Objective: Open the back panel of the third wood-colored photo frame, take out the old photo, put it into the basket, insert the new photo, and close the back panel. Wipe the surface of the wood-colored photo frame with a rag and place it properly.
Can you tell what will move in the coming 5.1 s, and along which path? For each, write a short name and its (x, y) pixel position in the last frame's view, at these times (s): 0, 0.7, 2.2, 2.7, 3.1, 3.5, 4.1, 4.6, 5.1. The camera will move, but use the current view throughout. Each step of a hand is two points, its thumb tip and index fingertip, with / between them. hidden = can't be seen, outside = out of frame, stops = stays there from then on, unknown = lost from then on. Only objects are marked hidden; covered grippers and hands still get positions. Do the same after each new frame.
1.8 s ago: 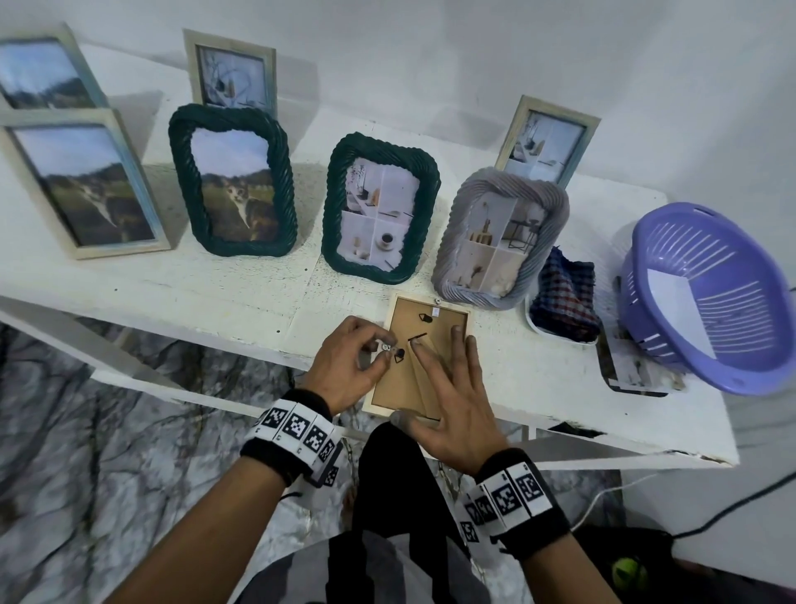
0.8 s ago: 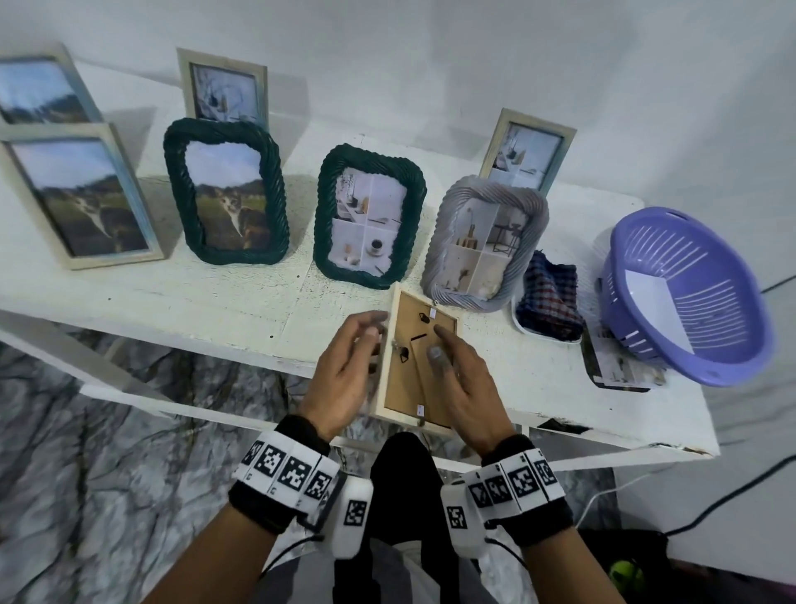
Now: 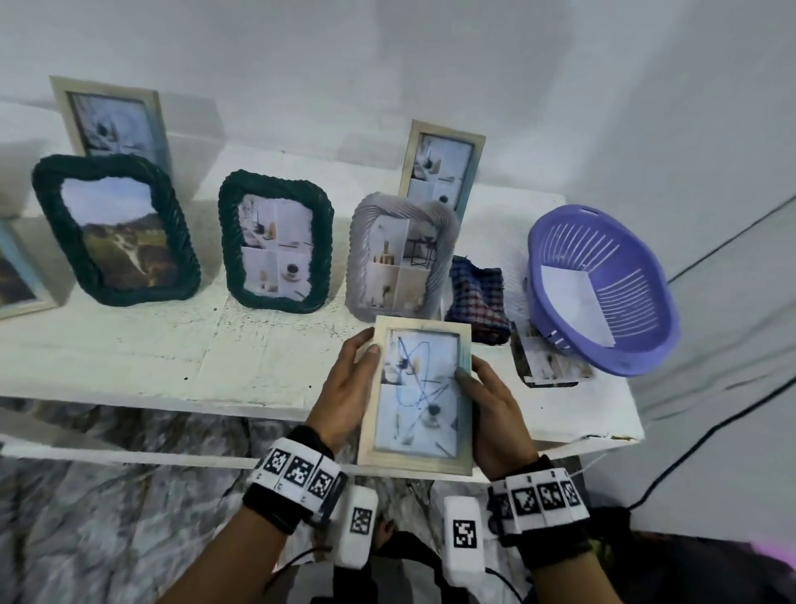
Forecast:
light wooden photo frame: (418, 396) (390, 395) (408, 406) (397, 395) (388, 388) (392, 380) (388, 365) (385, 367) (399, 353)
blue checkered rag: (479, 299) (469, 287) (406, 356) (396, 345) (410, 338) (408, 333) (384, 400) (409, 381) (394, 394)
left hand: (373, 347)/(379, 330) (346, 352)/(343, 322) (366, 345)/(367, 308) (355, 340)/(354, 304) (337, 335)/(334, 299) (343, 325)/(339, 291) (338, 316)/(336, 286) (333, 321)/(330, 294) (345, 310)/(340, 284)
right hand: (458, 370)/(447, 357) (469, 302)/(482, 286) (427, 383)/(408, 350) (410, 375)/(395, 341) (423, 364)/(416, 339) (421, 357)/(420, 332) (406, 427)/(383, 407) (424, 402)/(410, 387) (414, 414)/(388, 400)

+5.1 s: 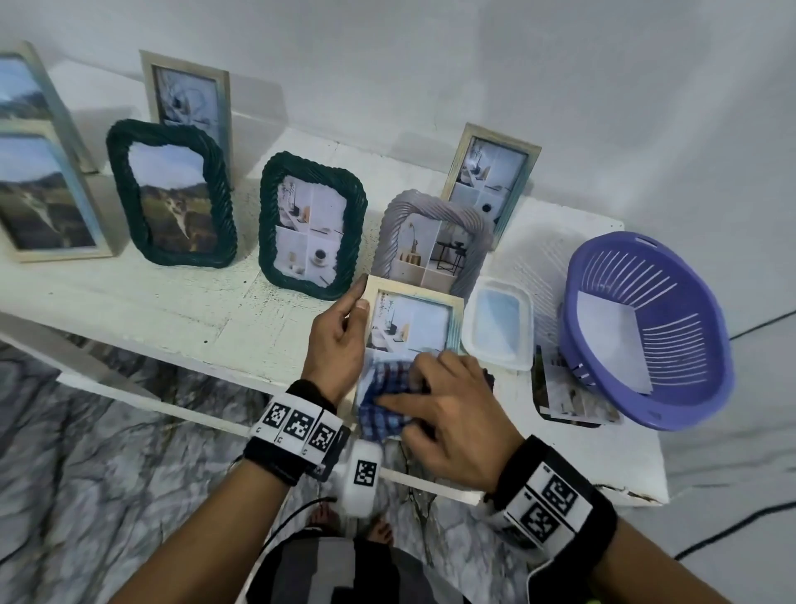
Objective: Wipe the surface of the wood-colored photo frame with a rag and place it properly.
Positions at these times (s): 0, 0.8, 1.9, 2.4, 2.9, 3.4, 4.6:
light wooden photo frame: (408, 355) (415, 365) (405, 374) (411, 359) (445, 366) (430, 354) (455, 365)
blue checkered rag: (388, 395) (450, 363) (533, 317) (495, 303) (509, 312) stops
left hand: (360, 302)/(362, 276) (372, 306)/(373, 279) (356, 320)/(356, 289) (361, 308)/(365, 286) (416, 316)/(419, 299) (457, 314)/(461, 339) (386, 263)/(445, 303)
right hand: (407, 420)/(385, 400) (464, 397)/(446, 377) (537, 305)/(546, 277) (493, 309)/(505, 309) (498, 344)/(468, 332) (437, 379)/(447, 335) (528, 333)/(460, 327)

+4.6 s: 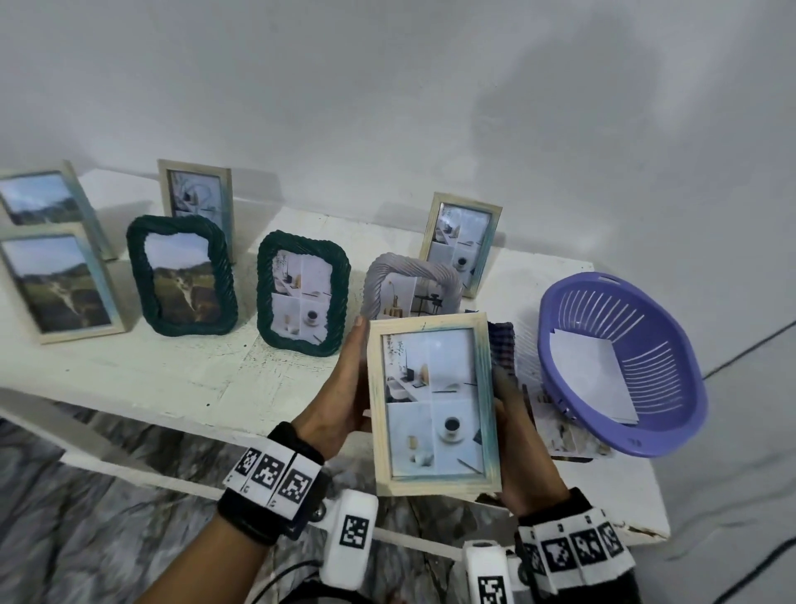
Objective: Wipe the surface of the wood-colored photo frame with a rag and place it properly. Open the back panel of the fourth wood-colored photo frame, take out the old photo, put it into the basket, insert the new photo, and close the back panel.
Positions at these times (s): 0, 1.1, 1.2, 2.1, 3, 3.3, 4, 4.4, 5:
light wooden photo frame: (434, 405) (338, 151) (340, 167) (341, 217) stops
light wooden photo frame: (197, 199) (197, 199) (197, 199) (197, 199) (171, 187) (161, 124) (243, 213) (306, 391) (328, 417)
left hand: (363, 317)/(422, 348) (324, 100)/(337, 133) (326, 122)/(338, 152) (314, 154)/(324, 163) (160, 162)/(166, 167) (152, 83)/(157, 92) (229, 138)/(246, 157) (322, 370)/(319, 318) (296, 383)/(302, 370)
right hand: (496, 370)/(436, 369) (386, 109)/(390, 119) (381, 126)/(386, 145) (356, 157)/(376, 154) (226, 175)/(232, 178) (228, 111)/(229, 113) (327, 207)/(302, 201) (367, 363)/(349, 347) (373, 427)/(374, 416)

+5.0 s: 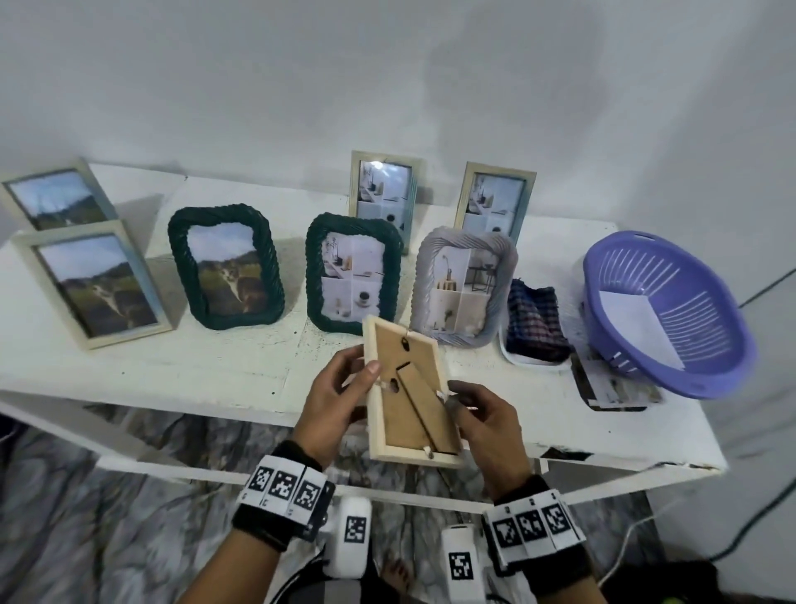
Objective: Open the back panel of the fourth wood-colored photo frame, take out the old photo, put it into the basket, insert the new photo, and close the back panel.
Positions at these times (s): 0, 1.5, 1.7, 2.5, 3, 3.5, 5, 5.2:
light wooden photo frame: (412, 392) (402, 409) stops
brown back panel with stand: (413, 392) (401, 408) stops
left hand: (376, 363)/(374, 350) (377, 404)/(368, 385) (373, 397)/(365, 385) (368, 393)/(361, 377) (369, 393)/(362, 377) (369, 393)/(362, 377) (362, 394)/(360, 376) (362, 393)/(360, 377)
right hand: (447, 398)/(446, 388) (435, 410)/(443, 387) (446, 414)/(446, 383) (412, 363)/(419, 336) (419, 353)/(423, 343) (428, 347)/(423, 339) (400, 427)/(431, 410) (404, 423)/(433, 407)

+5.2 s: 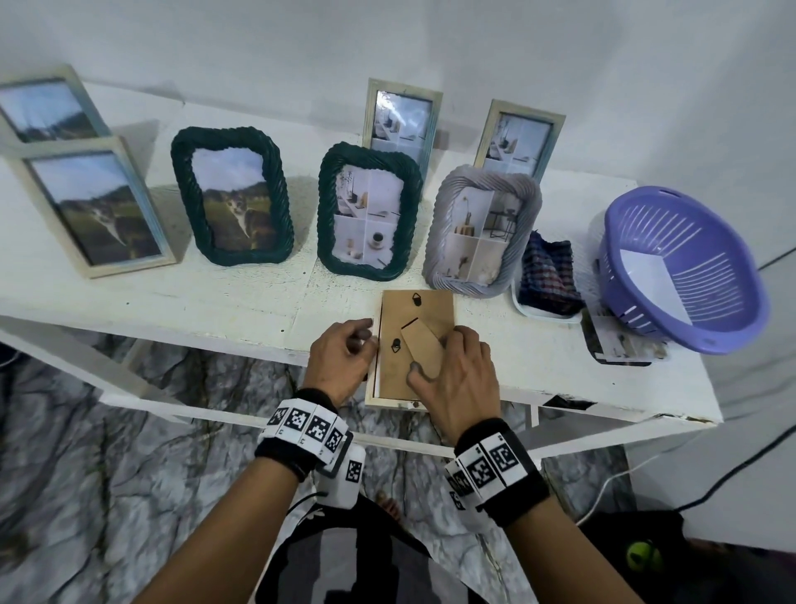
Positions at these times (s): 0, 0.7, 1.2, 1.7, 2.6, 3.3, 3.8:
brown back panel with stand: (414, 345) (499, 356) (509, 355) stops
still-life collage photo with white back: hidden (414, 351) (410, 348) (405, 348) (427, 324) (458, 323) (550, 326)
left hand: (372, 335)/(370, 319) (370, 337)/(369, 321) (371, 335)/(368, 321) (371, 336)/(368, 320) (395, 314)/(394, 298) (453, 307)/(471, 319) (516, 311)/(534, 308)
right hand: (415, 364)/(444, 351) (500, 381)/(528, 372) (386, 386)/(414, 304) (376, 386)/(416, 302) (402, 359)/(443, 280) (499, 329)/(507, 299) (638, 325)/(649, 298)

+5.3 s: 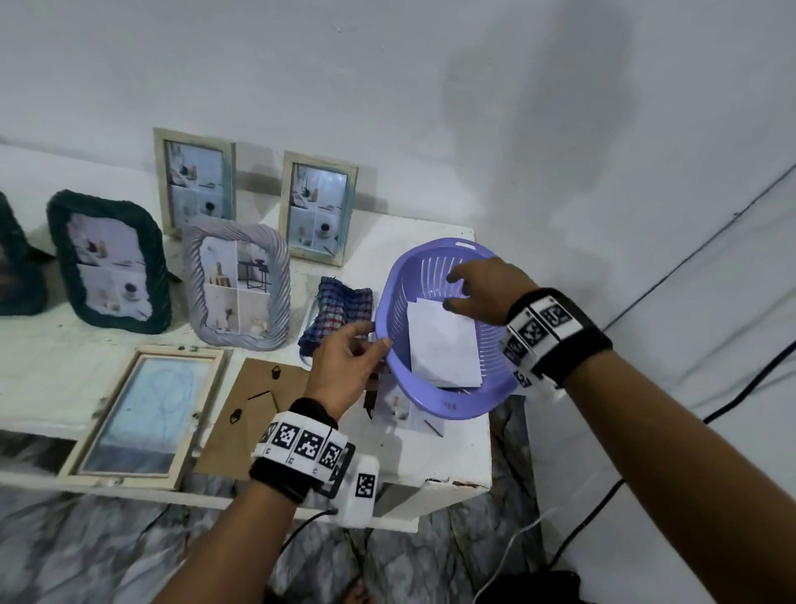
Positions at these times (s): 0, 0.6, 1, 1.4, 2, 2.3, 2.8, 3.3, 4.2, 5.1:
brown back panel with stand: (252, 417) (252, 417) (252, 417) (252, 417) (252, 417) (252, 417) (252, 417) (248, 416) (138, 413) (133, 413)
white-backed photo sheet: (444, 342) (441, 343) (443, 300) (304, 261) outside outside outside outside outside hidden
left hand: (386, 340)/(383, 326) (385, 340)/(382, 324) (379, 329)/(371, 320) (318, 274)/(317, 255) (87, 370)/(96, 365) (72, 390)/(101, 363) (83, 402)/(122, 360) (81, 412)/(117, 356) (87, 434)/(117, 357) (103, 427)/(122, 359)
right hand: (445, 302)/(448, 280) (428, 332)/(425, 286) (451, 255)/(428, 253) (389, 207)/(362, 186) (198, 398)/(195, 371) (162, 418)/(188, 391) (158, 430)/(188, 409) (238, 424)/(286, 419) (137, 419)/(183, 399) (217, 422)/(193, 409)

